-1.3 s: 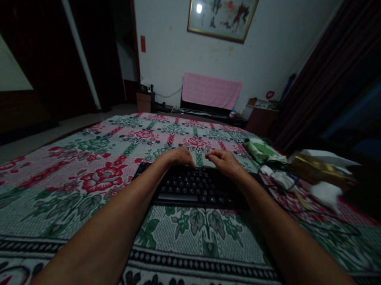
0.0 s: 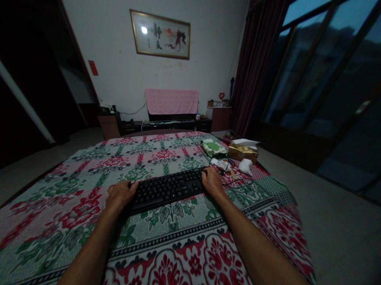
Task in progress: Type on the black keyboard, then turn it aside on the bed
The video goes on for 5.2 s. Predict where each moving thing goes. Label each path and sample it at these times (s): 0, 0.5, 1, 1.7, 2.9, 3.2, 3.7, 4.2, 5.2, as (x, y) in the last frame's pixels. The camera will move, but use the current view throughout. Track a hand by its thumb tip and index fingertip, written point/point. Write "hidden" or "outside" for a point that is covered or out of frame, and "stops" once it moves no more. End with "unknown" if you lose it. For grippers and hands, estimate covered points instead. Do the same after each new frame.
black keyboard: (168, 189) (158, 188) (154, 190) (153, 189) stops
black keyboard cable with purple plug: (229, 174) (229, 174) (229, 174) (219, 168) (216, 165) (212, 168) (210, 172) (209, 174) (198, 159)
left hand: (138, 182)/(132, 185) (126, 183)/(119, 183) (161, 194)/(157, 178) (187, 193)/(185, 175) (200, 175)/(197, 168) (197, 176)/(196, 168) (196, 176)/(196, 169) (193, 176)/(196, 173) (183, 173)/(177, 161)
right hand: (204, 172)/(204, 171) (197, 174)/(194, 170) (209, 174)/(205, 169) (212, 175)/(209, 173) (202, 167)/(195, 160) (193, 178)/(185, 167) (199, 177)/(190, 165) (218, 162)/(212, 152) (200, 167)/(198, 167)

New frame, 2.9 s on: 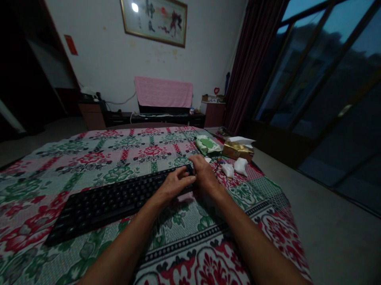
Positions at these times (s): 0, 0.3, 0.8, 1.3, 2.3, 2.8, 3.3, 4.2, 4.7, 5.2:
black keyboard: (132, 197) (132, 197) (132, 197) (132, 197) (132, 197) (133, 196) (139, 192) stops
black keyboard cable with purple plug: (211, 168) (207, 171) (204, 175) (201, 176) (189, 159) (190, 163) (167, 174) (166, 168) (162, 172) (193, 215)
left hand: (193, 179)/(190, 169) (189, 180)/(188, 169) (188, 179)/(188, 170) (184, 179)/(188, 176) (173, 176)/(167, 160) (167, 202)/(165, 171) (166, 189)/(165, 166) (162, 183)/(159, 168) (165, 173)/(167, 169) (184, 186)/(186, 174)
right hand: (195, 168)/(188, 160) (184, 181)/(176, 168) (192, 181)/(182, 166) (213, 163)/(206, 151) (193, 168)/(190, 168) (196, 170)/(196, 173) (165, 176)/(162, 179) (166, 174)/(169, 169) (165, 181)/(167, 177) (208, 193)/(205, 186)

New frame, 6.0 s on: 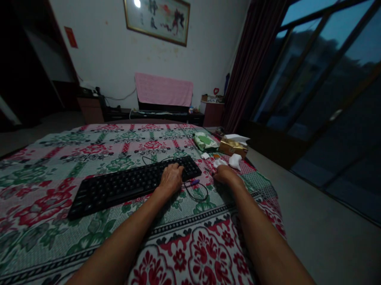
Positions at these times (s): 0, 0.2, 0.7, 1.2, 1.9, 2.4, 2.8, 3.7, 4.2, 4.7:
black keyboard: (140, 182) (140, 182) (140, 182) (140, 182) (144, 180) (155, 169) (163, 167) (184, 160) (197, 156) (196, 155)
left hand: (181, 173)/(184, 169) (181, 172)/(184, 168) (181, 171)/(183, 171) (181, 173)/(181, 167) (155, 192)/(160, 170) (152, 179)/(155, 162) (147, 172)/(147, 162) unknown
right hand: (218, 177)/(218, 175) (212, 170)/(213, 168) (205, 164)/(203, 165) (208, 158)/(207, 159) (166, 168)/(167, 159) (174, 164)/(177, 161) (178, 165)/(183, 167) (192, 159)/(193, 166) (204, 155)/(205, 160) (205, 155)/(207, 160)

